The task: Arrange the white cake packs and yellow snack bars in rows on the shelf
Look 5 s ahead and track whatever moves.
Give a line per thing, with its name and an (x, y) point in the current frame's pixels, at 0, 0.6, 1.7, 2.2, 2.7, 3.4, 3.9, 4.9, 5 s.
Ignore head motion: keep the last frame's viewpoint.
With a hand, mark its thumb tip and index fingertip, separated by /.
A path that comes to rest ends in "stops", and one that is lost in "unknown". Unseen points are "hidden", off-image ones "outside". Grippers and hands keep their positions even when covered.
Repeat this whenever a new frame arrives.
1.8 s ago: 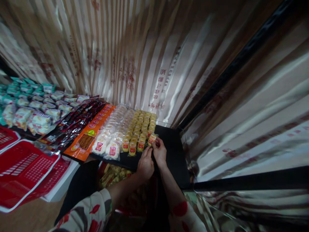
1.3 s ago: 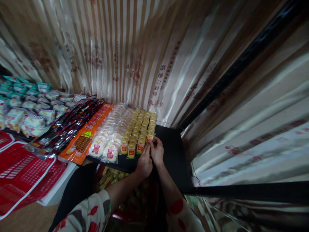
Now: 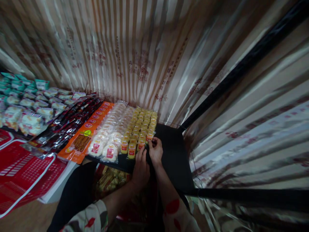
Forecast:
yellow snack bar with red label: hidden hidden hidden hidden (128, 183) (142, 173) (153, 149) (148, 143) (148, 143)
right hand: (151, 140)/(152, 139) (151, 143)/(156, 138) (130, 180)/(128, 176) (130, 180)/(127, 176) (131, 191)/(127, 187) (146, 181)/(146, 169) (156, 154)/(155, 150) (150, 146)/(153, 137) (150, 145)/(153, 137)

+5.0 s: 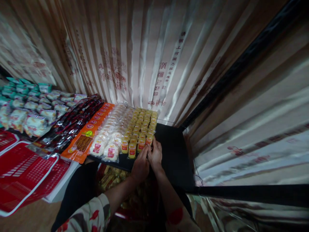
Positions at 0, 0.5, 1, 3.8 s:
left hand: (146, 161)/(148, 147) (146, 166)/(150, 152) (116, 184)/(120, 180) (166, 130)/(163, 127)
right hand: (150, 145)/(152, 136) (149, 147)/(154, 138) (131, 181)/(129, 175) (165, 127)/(164, 126)

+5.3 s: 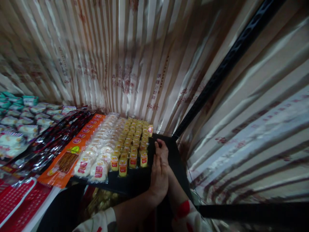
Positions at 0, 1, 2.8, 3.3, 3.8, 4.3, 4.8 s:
yellow snack bar with red label: (144, 159) (144, 160) (152, 132) stops
left hand: (163, 165)/(159, 156) (147, 179)/(147, 167) (157, 143)/(156, 139) (157, 145)/(154, 139) (156, 174)/(153, 160) outside/(125, 221) (104, 196)/(108, 188)
right hand: (157, 142)/(157, 140) (147, 166)/(147, 162) (152, 137)/(153, 137) (153, 138)/(152, 138) (152, 157)/(152, 153) (124, 217)/(117, 212) (110, 198)/(109, 189)

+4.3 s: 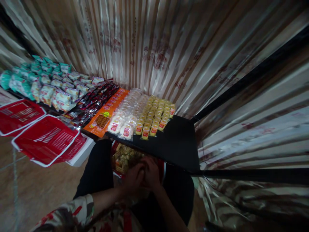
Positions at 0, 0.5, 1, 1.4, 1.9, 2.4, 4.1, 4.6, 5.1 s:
yellow snack bar with red label: hidden hidden hidden hidden (141, 164) (153, 165) hidden (172, 114) (171, 115)
left hand: (143, 170)/(146, 166) (127, 152)/(129, 148) (130, 152)/(132, 149) (131, 160)/(134, 157) (133, 172)/(136, 161) (147, 165)/(145, 158) unknown
right hand: (146, 164)/(141, 161) (131, 154)/(130, 149) (134, 154)/(132, 151) (137, 159)/(136, 154) (145, 168)/(144, 161) (162, 160)/(156, 165) unknown

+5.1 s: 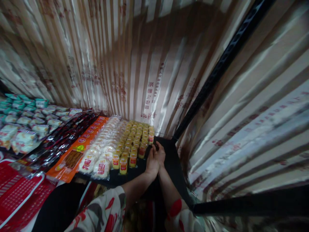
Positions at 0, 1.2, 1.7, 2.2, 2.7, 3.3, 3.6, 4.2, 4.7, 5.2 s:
yellow snack bar with red label: hidden hidden hidden (109, 219) (120, 207) (141, 190) (151, 173) (154, 145) (152, 141) (150, 140)
left hand: (155, 153)/(155, 148) (100, 219)/(99, 218) (102, 217)/(103, 217) unknown
right hand: (154, 145)/(155, 142) (108, 223)/(104, 223) (114, 221)/(108, 216) (120, 223)/(115, 209) (127, 215)/(125, 206) (146, 200)/(145, 188) (153, 178)/(152, 169) (155, 150)/(154, 146) (152, 146)/(152, 140) (152, 145)/(153, 139)

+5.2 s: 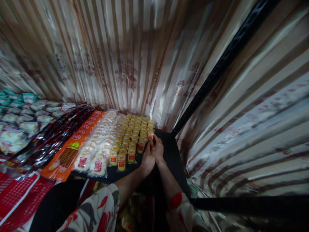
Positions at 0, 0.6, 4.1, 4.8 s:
yellow snack bar with red label: hidden hidden (155, 151) (150, 141)
left hand: (154, 149)/(151, 141) (153, 156)/(151, 149) unknown
right hand: (151, 140)/(152, 134) (152, 144)/(155, 139) (155, 151)/(158, 147) (153, 143)/(153, 138)

